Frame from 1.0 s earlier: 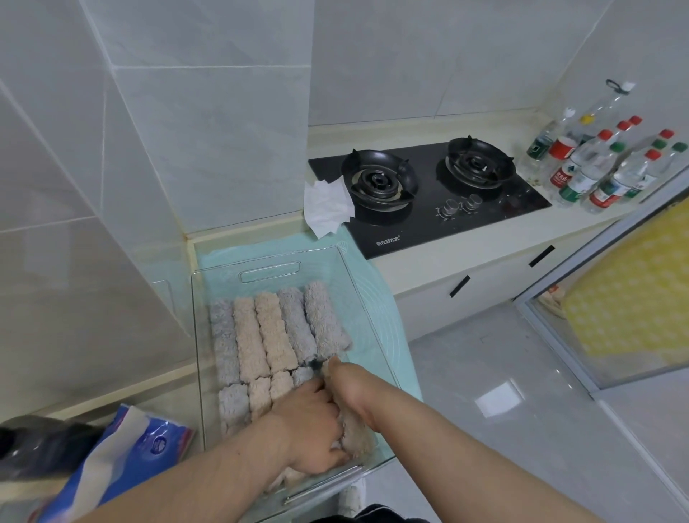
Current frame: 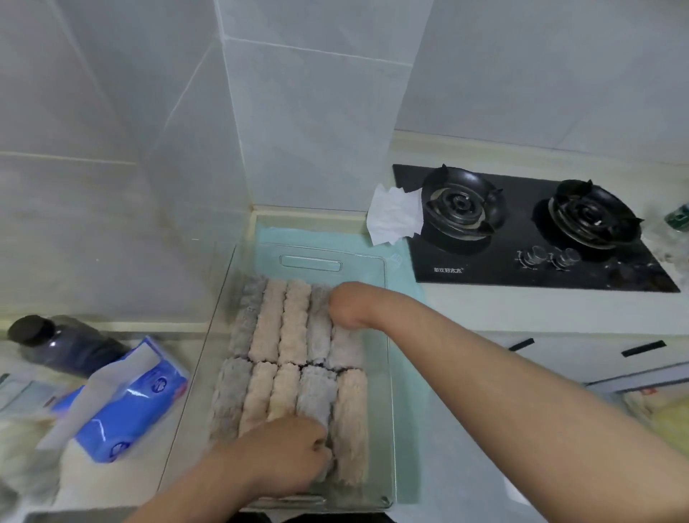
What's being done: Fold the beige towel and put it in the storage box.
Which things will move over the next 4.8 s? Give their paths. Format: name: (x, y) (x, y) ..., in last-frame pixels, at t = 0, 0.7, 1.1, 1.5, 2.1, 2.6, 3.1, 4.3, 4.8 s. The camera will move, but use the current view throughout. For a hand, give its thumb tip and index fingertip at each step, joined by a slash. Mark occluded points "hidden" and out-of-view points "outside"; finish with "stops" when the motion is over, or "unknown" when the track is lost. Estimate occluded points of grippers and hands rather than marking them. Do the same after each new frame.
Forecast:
left hand: (328, 447)/(313, 457) (365, 390)/(354, 372) (329, 477)/(329, 489) (341, 440)/(330, 443) (346, 451)/(341, 428) (351, 436)/(342, 437) (314, 427)/(297, 426) (292, 433)/(259, 409) (279, 430)/(280, 425)
right hand: (348, 307)/(344, 309) (348, 304)/(355, 311) (336, 333)/(312, 348) (338, 328)/(323, 347) (334, 302)/(312, 310) (333, 312)/(326, 307) (314, 304)/(290, 313) (286, 304)/(265, 311) (323, 284)/(304, 290)

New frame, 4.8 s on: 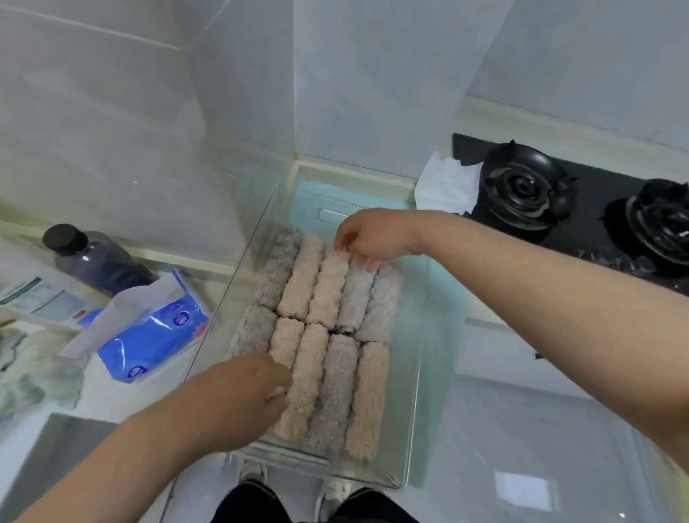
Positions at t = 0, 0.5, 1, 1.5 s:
left hand: (293, 386)/(295, 381) (331, 451)/(343, 431) (359, 357)/(363, 350) (386, 349)/(379, 344)
right hand: (362, 245)/(339, 249) (375, 269)/(346, 264) (384, 286)/(388, 292) (380, 271)/(382, 272)

